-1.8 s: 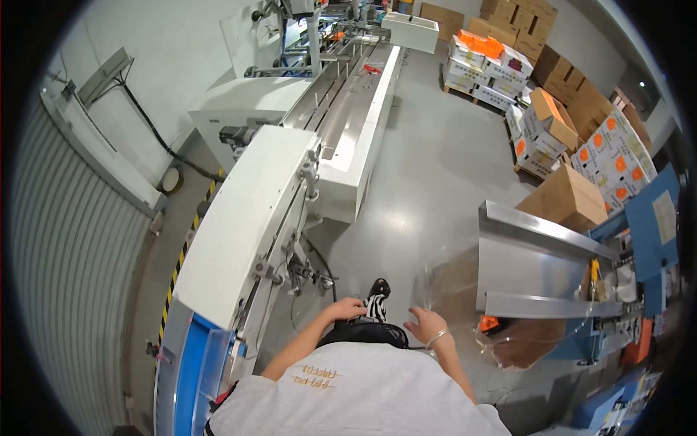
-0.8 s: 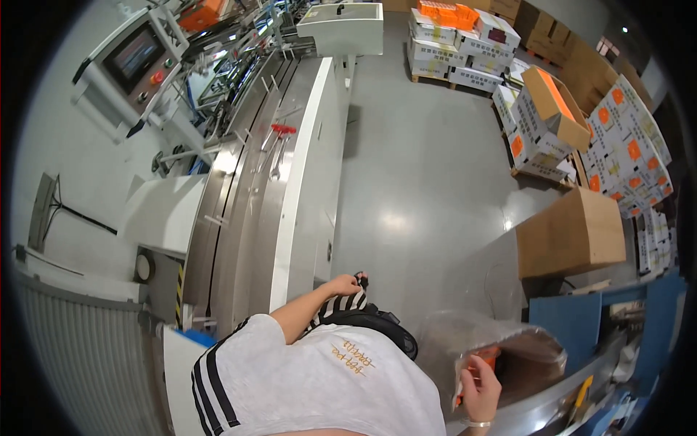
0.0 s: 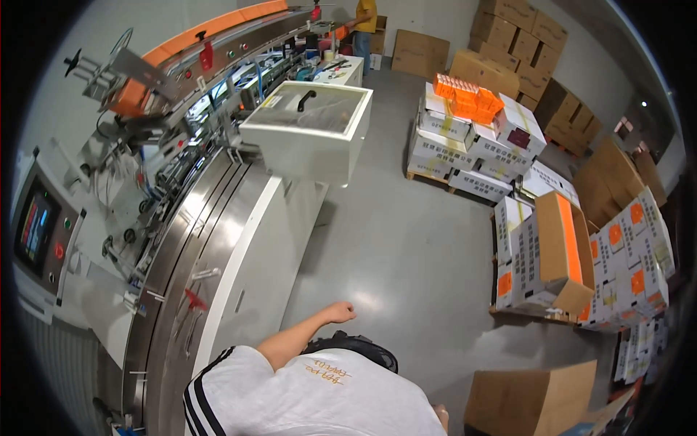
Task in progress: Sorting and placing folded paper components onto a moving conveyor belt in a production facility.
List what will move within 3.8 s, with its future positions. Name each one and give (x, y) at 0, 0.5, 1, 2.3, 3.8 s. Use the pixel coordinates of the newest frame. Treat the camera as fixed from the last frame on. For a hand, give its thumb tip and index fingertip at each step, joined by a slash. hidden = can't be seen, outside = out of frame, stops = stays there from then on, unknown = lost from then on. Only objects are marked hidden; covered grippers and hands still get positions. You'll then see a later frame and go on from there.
left hand: (356, 316)/(352, 313) (331, 284)/(327, 289) (401, 183)/(397, 189) (323, 137)/(326, 137) (328, 134)/(323, 140)
right hand: (425, 405)/(428, 405) (436, 273)/(435, 276) (455, 222)/(455, 224) (402, 136)/(402, 137) (377, 109)/(378, 111)

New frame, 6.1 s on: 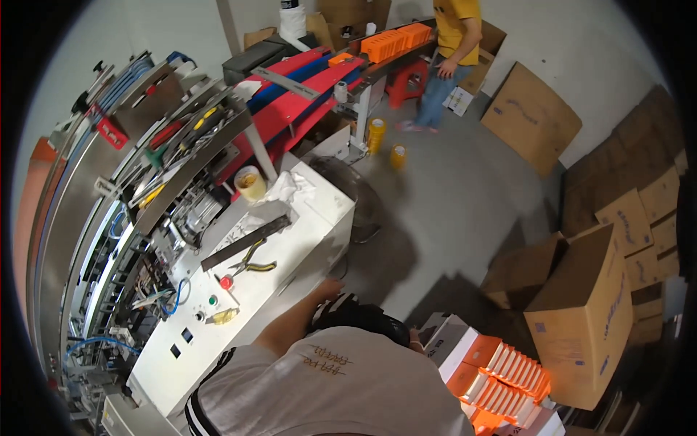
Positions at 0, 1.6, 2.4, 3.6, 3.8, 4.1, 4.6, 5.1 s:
small orange carton: (341, 59) (365, 39) (362, 43) (362, 47) (358, 50) hidden hidden hidden
left hand: (343, 284)/(340, 288) (371, 185)/(371, 192) (394, 166)/(383, 168) (387, 187)/(388, 197) (396, 204)/(397, 214) (423, 256)/(428, 256) (403, 320)/(404, 316) (350, 407)/(351, 402)
right hand: (393, 337)/(394, 332) (361, 62)/(364, 56) (358, 63)/(363, 58) (361, 63)/(364, 60) (357, 67)/(361, 63) (382, 176)/(376, 173) (342, 292)/(332, 296) (288, 374)/(282, 374)

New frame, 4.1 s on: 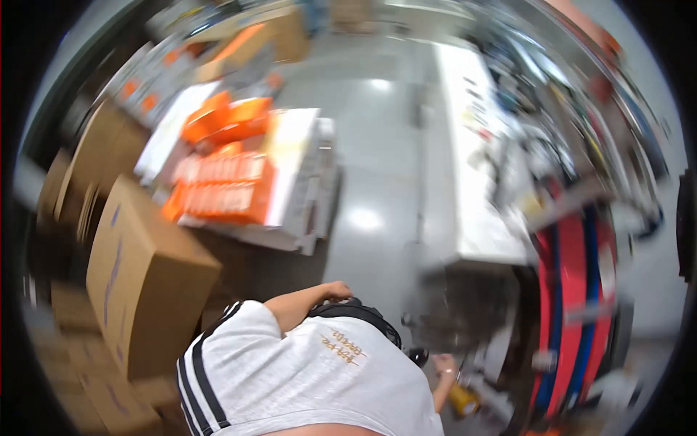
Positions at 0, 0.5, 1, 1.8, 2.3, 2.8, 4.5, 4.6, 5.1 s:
left hand: (354, 295)/(348, 299) (348, 222)/(348, 229) (355, 133)/(355, 138) (370, 26)/(369, 31) (335, 66)/(333, 66) (385, 14)/(384, 17) outside outside outside
right hand: (435, 359)/(441, 360) (413, 223)/(418, 217) (410, 138)/(414, 138) (382, 67)/(388, 71) (388, 35)/(389, 40) (419, 30)/(419, 31) outside outside outside

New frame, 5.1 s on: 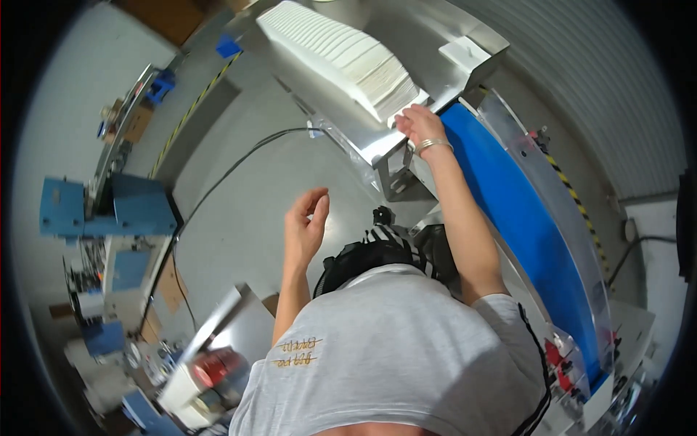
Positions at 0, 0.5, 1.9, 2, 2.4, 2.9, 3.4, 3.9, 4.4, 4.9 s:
white folded paper insert: hidden (402, 63) (468, 137) (485, 153) (525, 180) (525, 180) (525, 180) (525, 180) hidden hidden
white folded paper insert: hidden hidden hidden hidden outside (367, 2) (457, 124) (610, 251) stops
white folded paper insert: hidden hidden hidden hidden hidden hidden (371, 73) (377, 51) (477, 141) (573, 197)
white folded paper insert: hidden hidden hidden hidden hidden hidden hidden hidden (367, 67) (400, 74)
left hand: (327, 200)/(327, 192) (377, 112)/(375, 77) (363, 72)/(376, 56) (364, 73)/(378, 59) (359, 78)/(377, 71) (356, 80)/(375, 74) (354, 73)/(366, 53) (356, 77)/(369, 66) (349, 71)/(362, 58) (344, 67)/(353, 51)
right hand: (405, 109)/(410, 106) (391, 97)/(384, 98) (491, 159)/(493, 170) (498, 171)/(511, 181) (391, 87)/(403, 68) (383, 92)/(391, 73) (482, 146)/(485, 161) (388, 86)/(399, 67) (490, 150)/(512, 155) (427, 99)/(432, 103)

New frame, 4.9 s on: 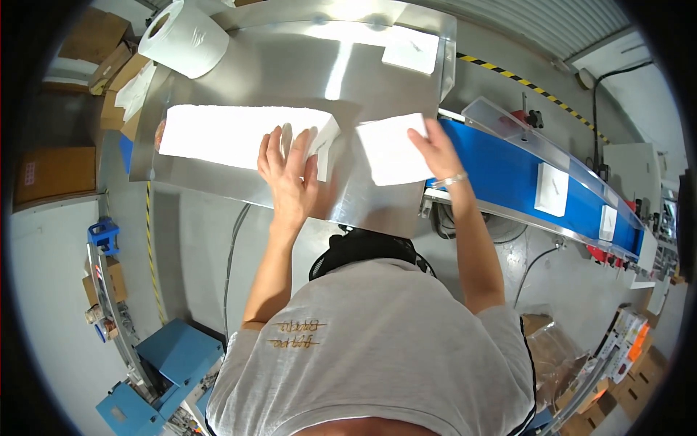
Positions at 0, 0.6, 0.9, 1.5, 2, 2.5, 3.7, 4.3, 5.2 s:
white folded paper insert: (394, 149) (541, 186) (541, 186) (541, 186) (541, 186) (541, 186) hidden hidden hidden
white folded paper insert: (326, 145) (337, 142) (423, 148) (540, 184) (540, 184) (540, 184) hidden hidden hidden
white folded paper insert: hidden hidden (318, 145) (323, 143) (476, 157) (611, 236) (611, 236) (611, 236) hidden
white folded paper insert: hidden hidden hidden hidden (312, 145) (374, 147) (575, 202) stops
white folded paper insert: hidden hidden hidden hidden hidden (298, 145) (483, 156) (558, 189) (558, 189)
white folded paper insert: hidden hidden hidden hidden hidden hidden (292, 144) (403, 146) (588, 230)
white folded paper insert: hidden hidden hidden hidden hidden hidden hidden (283, 144) (387, 144)
left hand: (312, 160)/(311, 137) (316, 162)/(320, 146) (300, 159)/(297, 137) (307, 160)/(304, 143) (291, 158)/(293, 138) (283, 159)/(277, 137) (276, 158)/(278, 139) (263, 156)/(262, 134) (254, 156)/(252, 135)
right hand: (409, 133)/(412, 131) (352, 143)/(346, 116) (440, 136)/(444, 142) (347, 138)/(345, 115) (471, 142)/(488, 130) (388, 134)/(392, 127) (461, 138)/(480, 128) (426, 136)/(434, 139) (415, 129)/(423, 127)

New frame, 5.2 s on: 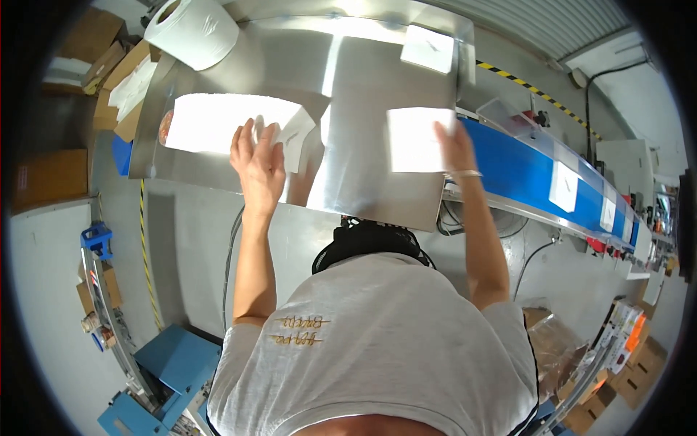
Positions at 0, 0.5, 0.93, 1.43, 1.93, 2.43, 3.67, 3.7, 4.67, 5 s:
white folded paper insert: (420, 140) (603, 212) (603, 212) (603, 212) (603, 212) (603, 212) hidden hidden hidden hidden
white folded paper insert: (298, 137) (308, 135) (446, 142) (539, 173) (539, 173) (539, 173) hidden hidden hidden hidden
white folded paper insert: hidden hidden (289, 138) (294, 133) (457, 142) (597, 183) stops
white folded paper insert: hidden hidden hidden hidden (280, 134) (292, 126) (562, 183) stops
white folded paper insert: hidden hidden hidden hidden hidden hidden (389, 123) (405, 126) (526, 156) (526, 156)
white folded paper insert: hidden hidden hidden hidden hidden hidden (263, 130) (263, 130) (454, 143) (504, 157)
left hand: (275, 150)/(274, 128) (285, 152)/(291, 136) (266, 149)/(265, 128) (276, 153)/(280, 137) (261, 146)/(259, 126) (274, 145)/(273, 130) (246, 140)/(241, 117) (245, 141)/(242, 119) (246, 140)/(244, 126) (244, 142)/(240, 129)
right hand: (431, 126)/(436, 125) (340, 135)/(335, 107) (464, 132)/(469, 139) (327, 137)/(322, 111) (476, 139)/(482, 138) (309, 128)/(304, 106) (424, 127)/(422, 122) (441, 131)/(441, 126) (474, 133)/(476, 136) (506, 150)/(538, 146)

